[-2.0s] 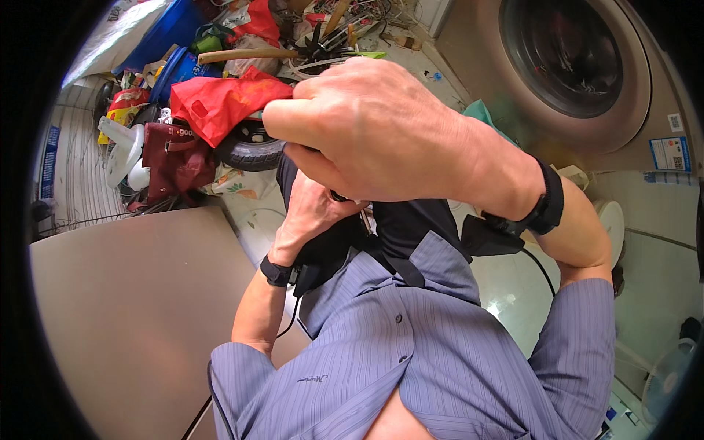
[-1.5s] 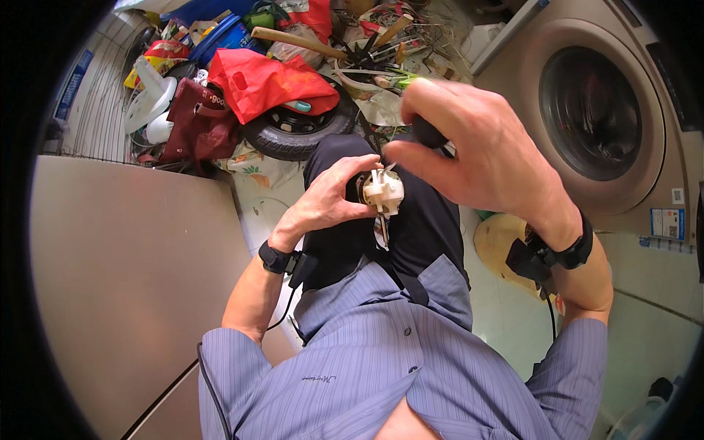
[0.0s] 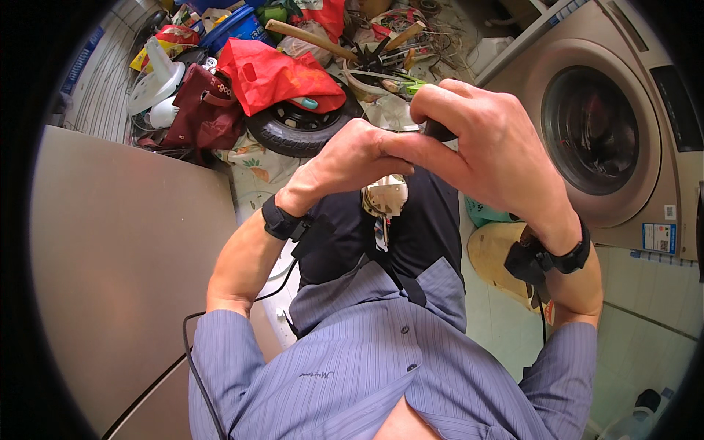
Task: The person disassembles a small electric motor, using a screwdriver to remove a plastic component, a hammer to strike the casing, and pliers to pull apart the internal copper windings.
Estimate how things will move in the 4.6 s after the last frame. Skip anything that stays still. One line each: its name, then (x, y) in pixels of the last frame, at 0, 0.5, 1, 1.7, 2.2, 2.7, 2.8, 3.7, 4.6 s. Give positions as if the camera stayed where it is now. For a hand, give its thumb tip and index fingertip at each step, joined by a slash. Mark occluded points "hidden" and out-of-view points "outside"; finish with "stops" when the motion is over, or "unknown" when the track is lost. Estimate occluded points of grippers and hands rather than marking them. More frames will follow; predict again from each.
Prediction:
black-handled screwdriver: (430, 133) (429, 134) (425, 136) (429, 133) (433, 131) (430, 127) (433, 128) (432, 132) (479, 172)
left hand: (408, 172)/(409, 160) (403, 164)/(408, 152) (399, 178)/(402, 164) (395, 177)/(400, 159) (399, 175)/(399, 162) (401, 174)/(400, 158) (400, 179)/(396, 163) (398, 172)/(402, 160) (436, 194)/(432, 189)
right hand: (417, 136)/(422, 120) (415, 132)/(425, 110) (407, 144)/(409, 119) (404, 134)/(405, 106) (408, 130)/(408, 101) (413, 133)/(402, 106) (405, 130)/(418, 104) (413, 134)/(410, 108) (465, 155)/(481, 144)

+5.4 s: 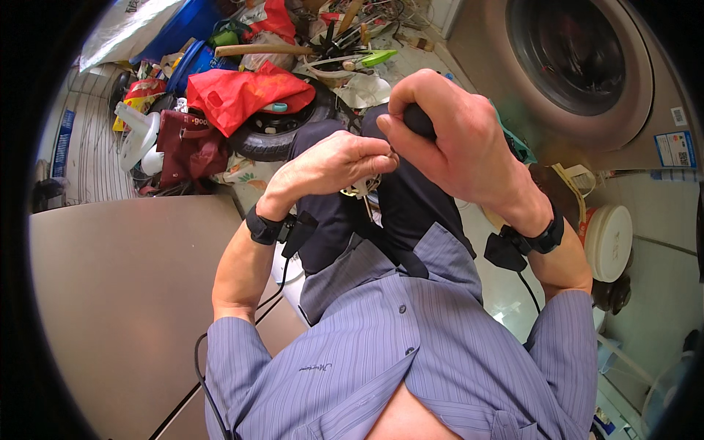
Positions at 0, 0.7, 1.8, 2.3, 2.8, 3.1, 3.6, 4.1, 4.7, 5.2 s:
black-handled screwdriver: (411, 126) (406, 140) hidden (403, 134) (403, 121) (397, 141) (387, 131) (374, 115) (347, 106) (375, 120)
white plastic gear housing: (361, 185) (361, 185) (356, 160) stops
small round metal electric motor: (360, 190) (360, 190) (366, 175) (367, 176) (368, 175) (368, 177) (366, 174) stops
left hand: (393, 167)/(382, 167) (386, 172)/(386, 166) (364, 184)/(368, 146) (364, 186)/(367, 147) (363, 184)/(369, 146) (363, 188)/(368, 150) (364, 184)/(368, 145) (370, 181)/(360, 144) (376, 179)/(360, 144) (371, 184)/(360, 144)
right hand: (387, 121)/(402, 109) (385, 137)/(402, 126) (386, 146)/(411, 149) (375, 116)/(401, 119) (379, 125)/(400, 115) (384, 132)/(405, 121) (370, 132)/(387, 121) (359, 115)/(370, 102) (331, 110)/(357, 97) (357, 135)/(384, 114)

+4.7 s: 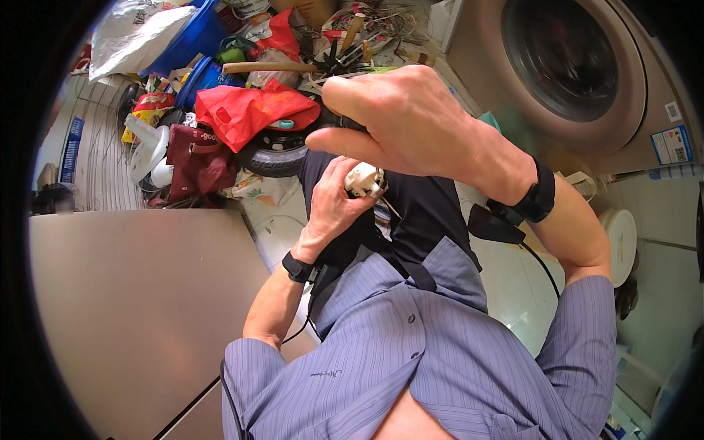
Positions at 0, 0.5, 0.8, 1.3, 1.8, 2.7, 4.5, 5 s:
black-handled screwdriver: (349, 123) (376, 136) (373, 139) (370, 144) (366, 150) hidden (404, 117) (378, 105)
white plastic gear housing: (362, 178) (363, 178) (361, 175) hidden hidden hidden (331, 164) (316, 159)
left hand: (380, 193)/(364, 159) (375, 198)/(364, 159) (364, 182)/(366, 146) (373, 170)/(378, 161) (375, 169)/(375, 162) (387, 162)/(388, 153) (323, 157)/(336, 143) (299, 153)/(328, 145)
right hand: (334, 127)/(358, 115) (359, 151)/(383, 130) (374, 156)/(371, 138) (349, 159)/(359, 135) (360, 153)/(374, 139) (378, 156)/(380, 126) (413, 107)/(421, 97) (411, 97)/(417, 90)

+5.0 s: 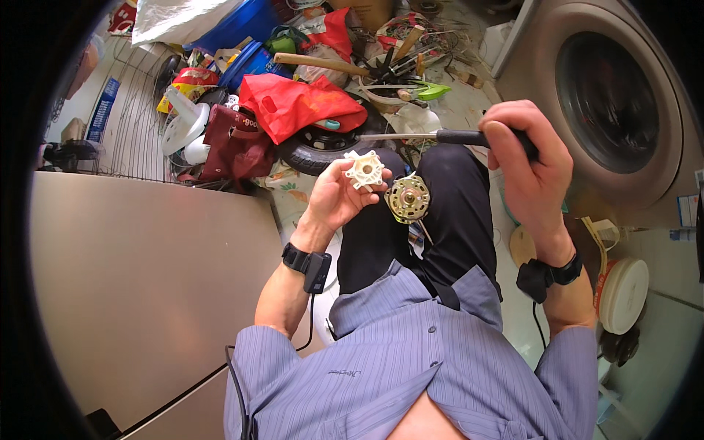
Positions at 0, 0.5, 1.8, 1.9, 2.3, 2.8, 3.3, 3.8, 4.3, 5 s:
black-handled screwdriver: (449, 136) (428, 143) (423, 125) (424, 121) (408, 128) (394, 154) (409, 146) (416, 152) (404, 159) (405, 162)
white plastic gear housing: (365, 169) (355, 157) (339, 129) (335, 130) (309, 140) (322, 148) (339, 149) stops
left hand: (348, 160)/(378, 157) (363, 172)/(345, 130) (326, 130)/(352, 116) (324, 131)/(347, 116) (301, 135)/(327, 125) (313, 143)/(336, 134) (329, 150)/(351, 134) stops
right hand: (482, 136)/(488, 129) (459, 145)/(464, 138) (459, 132)/(459, 125) (462, 127)/(461, 123) (450, 131)/(447, 126) (432, 156)/(430, 150) (444, 149)/(443, 145) (446, 160)/(448, 151) (433, 170)/(432, 160) (433, 174)/(434, 164)

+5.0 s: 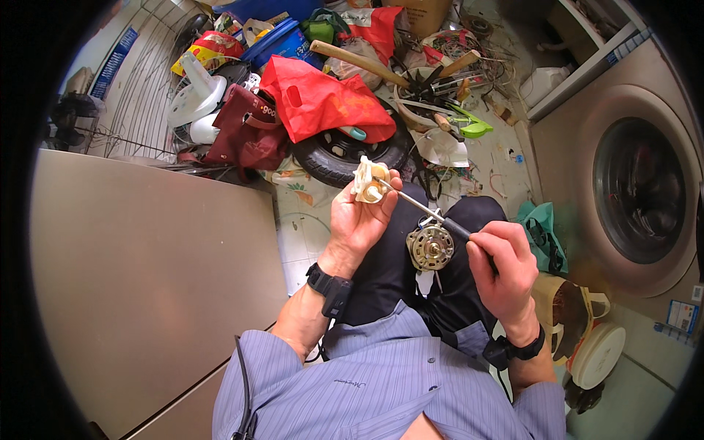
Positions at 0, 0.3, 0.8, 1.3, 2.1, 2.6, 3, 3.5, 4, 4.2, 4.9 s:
black-handled screwdriver: (447, 223) (444, 229) (442, 234) (436, 236) (480, 243) (480, 240) (465, 242) (458, 248) (457, 237) (468, 236) (469, 236)
white plastic gear housing: (371, 180) (371, 179) (368, 185) (368, 190) (404, 197) (393, 190) (384, 185) (379, 189) (378, 189) (381, 194) (385, 194)
left hand: (357, 175)/(381, 165) (351, 168)/(373, 153) (344, 159)/(373, 159) (348, 163)/(372, 168) (426, 209)/(420, 168) (419, 196)/(413, 166) (369, 161)/(393, 164) (366, 169)/(391, 172) (368, 162)/(389, 167) (370, 169)/(391, 173) (372, 169)/(389, 172)
right hand: (471, 243)/(477, 236) (464, 247)/(453, 241) (457, 250)/(448, 242) (455, 257)/(454, 241) (491, 254)/(481, 248) (483, 252)/(480, 239) (473, 260)/(476, 242) (466, 257)/(463, 260) (467, 251)/(473, 239) (479, 236)/(485, 237) (475, 245)/(496, 243)

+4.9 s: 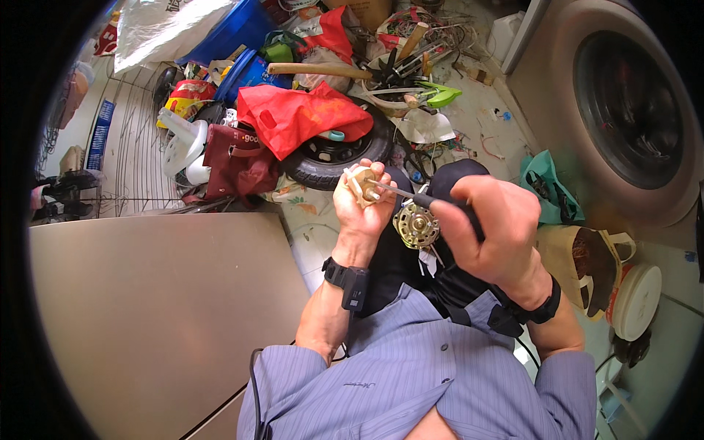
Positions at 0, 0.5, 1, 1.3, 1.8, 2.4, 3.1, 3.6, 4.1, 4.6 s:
black-handled screwdriver: (425, 201) (416, 204) (418, 195) (416, 195) (412, 193) (411, 197) (416, 189) (426, 198) (453, 193) hidden
white plastic gear housing: (364, 185) (358, 183) (363, 183) (359, 183) (358, 183) (358, 182) (360, 183) (362, 183) (360, 185) (393, 181)
left hand: (347, 165)/(361, 162) (348, 164)/(358, 162) (351, 164)/(362, 162) (347, 163)/(357, 161) (347, 163)/(357, 161) (344, 163)/(357, 161) (344, 163)/(357, 160) (345, 164)/(358, 159) (343, 165)/(358, 163) (352, 161)/(400, 143)
right hand: (434, 209)/(458, 201) (423, 216)/(446, 206) (435, 214)/(447, 195) (439, 215)/(450, 202) (426, 207)/(437, 191) (435, 218)/(424, 192) (444, 197)/(427, 165) (450, 209)/(453, 196) (466, 201)/(472, 192) (408, 198)/(424, 194)

